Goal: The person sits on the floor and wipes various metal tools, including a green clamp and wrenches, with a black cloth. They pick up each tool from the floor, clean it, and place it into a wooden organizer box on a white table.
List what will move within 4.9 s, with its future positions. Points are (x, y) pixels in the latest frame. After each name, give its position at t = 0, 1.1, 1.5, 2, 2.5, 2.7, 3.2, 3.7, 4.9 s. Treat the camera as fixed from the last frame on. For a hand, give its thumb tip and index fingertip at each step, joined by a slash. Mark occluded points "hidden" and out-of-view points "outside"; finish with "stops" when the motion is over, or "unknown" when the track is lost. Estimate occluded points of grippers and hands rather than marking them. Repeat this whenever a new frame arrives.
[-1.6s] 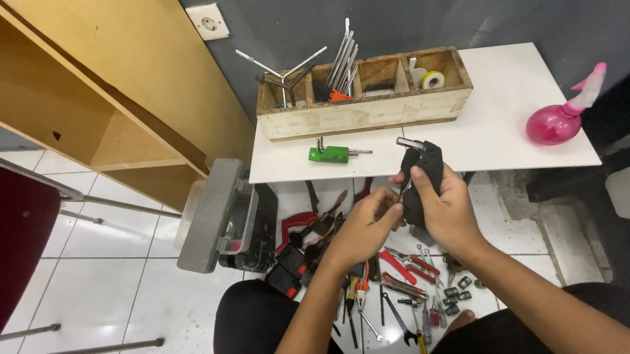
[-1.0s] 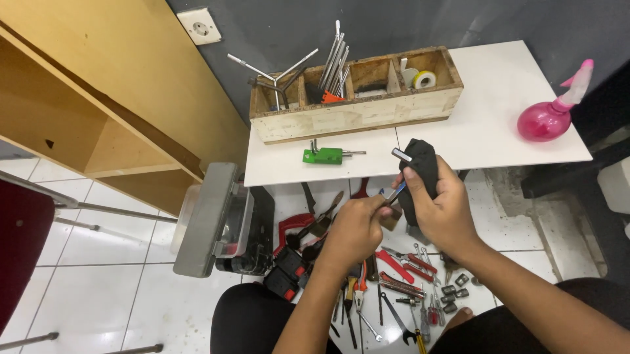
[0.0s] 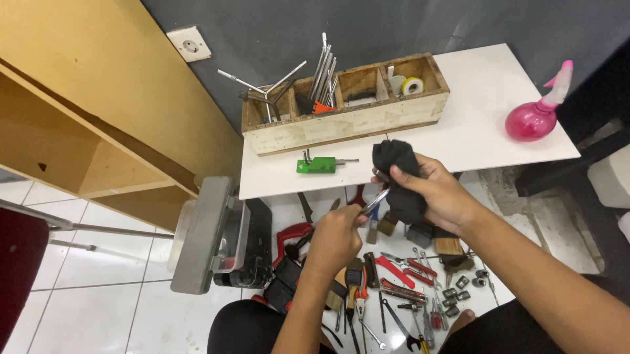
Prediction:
black cloth: (400, 177) (409, 148) stops
large silver hex key: (378, 199) (359, 177) (364, 192) (378, 193) (376, 197) (378, 197) (387, 187) (374, 211) (356, 226)
green hex key holder with keys: (317, 165) (317, 165) (317, 165) (312, 164) (318, 166) (315, 166) (317, 158) (346, 228) (356, 236)
left hand: (361, 218)/(360, 227) (350, 203)/(353, 211) (357, 215)/(359, 213) (309, 161)/(304, 177) (316, 165)/(315, 171) (312, 166)/(308, 168) (318, 164)/(317, 157) (350, 234)/(345, 230) (375, 246)/(358, 231)
right hand: (387, 168)/(379, 163) (381, 179)/(364, 158) (364, 180)/(361, 192) (378, 183)/(378, 197) (374, 186)/(374, 199) (378, 186)/(376, 197) (388, 168)/(378, 172) (397, 193)/(382, 190) (358, 244)/(354, 210)

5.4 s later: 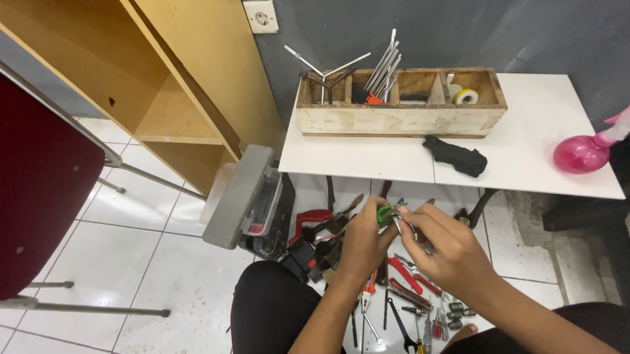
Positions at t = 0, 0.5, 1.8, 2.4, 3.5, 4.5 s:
large silver hex key: (399, 222) (403, 227) (397, 238) (386, 239) (378, 235) (374, 239)
green hex key holder with keys: (385, 215) (390, 218) (384, 228) (379, 230) (372, 217) (356, 209)
left hand: (401, 222)/(388, 212) (408, 227)/(395, 220) (406, 232)/(395, 236) (394, 243)/(389, 240) (408, 231)/(395, 228) (371, 196)/(370, 203)
right hand: (400, 224)/(401, 219) (407, 223)/(401, 223) (393, 253)/(400, 239) (381, 252)/(386, 239) (402, 219)/(389, 209) (380, 244)/(385, 271)

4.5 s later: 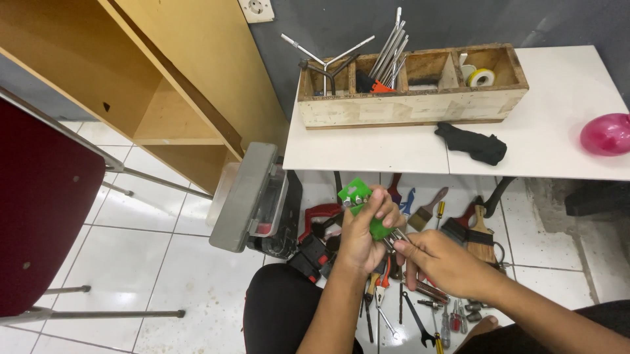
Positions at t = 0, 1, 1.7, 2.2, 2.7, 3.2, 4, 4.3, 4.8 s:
green hex key holder with keys: (365, 208) (358, 209) (365, 214) (364, 186) (380, 55) (367, 71) (363, 72) stops
left hand: (382, 193)/(380, 200) (362, 188)/(370, 199) (340, 195)/(370, 204) (374, 183)/(374, 165) (410, 186)/(373, 169) (409, 181)/(381, 171) (406, 185)/(384, 171) (409, 188)/(386, 172) (415, 193)/(398, 174)
right hand: (393, 243)/(399, 270) (398, 231)/(405, 271) (391, 229)/(394, 210) (382, 176)/(377, 178) (378, 38)/(394, 25) (359, 68)/(382, 34) (362, 85)/(363, 52) (366, 90)/(364, 56) (376, 96)/(369, 89)

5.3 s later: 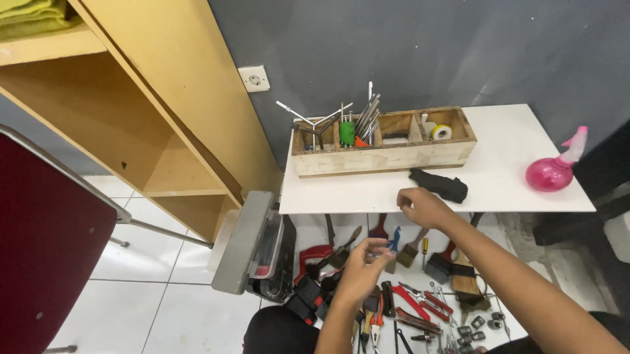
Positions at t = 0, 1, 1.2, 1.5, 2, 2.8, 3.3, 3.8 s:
silver ring wrench: hidden (435, 287) (435, 287) (435, 287) (435, 287) (435, 287) (421, 284) (402, 276)
silver ring wrench: hidden (441, 288) (441, 288) (441, 288) (441, 288) (441, 287) (438, 286) (423, 270)
left hand: (391, 254)/(390, 245) (397, 310)/(402, 298) (388, 317)/(395, 305) (394, 312)/(390, 305) (385, 294)/(388, 289) (398, 311)/(407, 297) (396, 298)/(403, 286) (404, 288)/(403, 275)
right hand: (406, 207)/(400, 209) (403, 317)/(404, 308) (404, 325)/(405, 316) (412, 306)/(412, 300) (419, 303)/(422, 293) (437, 301)/(446, 295) (441, 303)/(442, 299) (426, 280)/(425, 276)

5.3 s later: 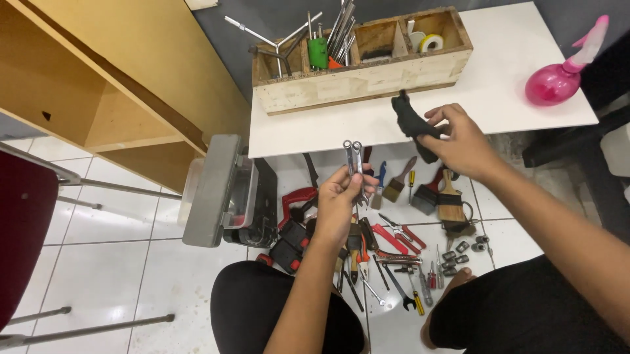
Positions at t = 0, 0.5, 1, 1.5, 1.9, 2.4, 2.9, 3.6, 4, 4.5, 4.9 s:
black cloth: (413, 124) (402, 163) (419, 151) (403, 175) (409, 177) (403, 177) (386, 192) (392, 207) (387, 196) (385, 202) (394, 205)
silver ring wrench: (349, 162) (369, 164) (393, 164) (387, 175) (393, 166) (344, 157) (351, 156) (350, 153) (363, 164) (339, 154) (358, 156)
silver ring wrench: (358, 162) (389, 165) (405, 161) (402, 155) (406, 147) (399, 160) (370, 168) (385, 190) (375, 184) (363, 176) (394, 190)
left hand: (361, 174)/(369, 166) (381, 179)/(385, 172) (392, 179)/(402, 193) (392, 178)/(399, 193) (394, 178)/(405, 194) (369, 163)/(363, 165) (363, 169)/(365, 169) (360, 168)/(365, 166) (372, 174)/(373, 176) (347, 166)/(353, 167) (364, 170)/(368, 171)
right hand: (423, 143)/(431, 131) (393, 162)/(388, 163) (406, 151)/(403, 158) (392, 167)/(388, 166) (398, 165)/(394, 178) (396, 181)/(393, 190) (380, 200)/(380, 199) (379, 186)/(377, 203) (377, 201)/(387, 212) (379, 201)/(386, 216) (381, 180)/(381, 196)

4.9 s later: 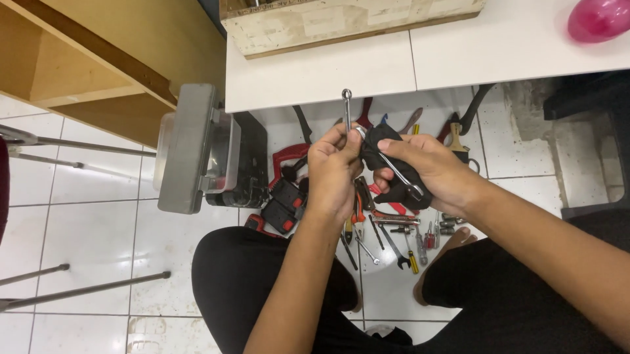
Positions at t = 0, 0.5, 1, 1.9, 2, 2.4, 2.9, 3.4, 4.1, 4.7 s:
black cloth: (394, 165) (377, 161) (384, 167) (397, 173) (397, 174) (387, 154) (386, 157) (397, 171) (398, 154) (395, 153)
silver ring wrench: (348, 114) (334, 114) (340, 113) (338, 116) (324, 114) (345, 126) (337, 128) (353, 120) (347, 115) (329, 118)
silver ring wrench: (390, 163) (356, 139) (361, 146) (374, 154) (364, 148) (362, 130) (358, 134) (372, 132) (374, 140) (366, 137)
left hand: (357, 130)/(363, 130) (348, 124)/(353, 123) (353, 126)/(359, 127) (356, 125)/(362, 127) (344, 121)/(350, 123) (369, 130)/(366, 134) (362, 133)/(361, 138) (372, 130)/(378, 134) (369, 123)/(373, 124) (352, 123)/(356, 122)
right hand: (377, 143)/(376, 163) (374, 176)/(382, 169) (366, 154)/(365, 168) (373, 148)/(376, 167) (372, 155)/(375, 173) (371, 169)/(383, 170) (372, 160)/(375, 176) (371, 150)/(368, 164) (382, 159)/(387, 177) (390, 164)/(407, 173)

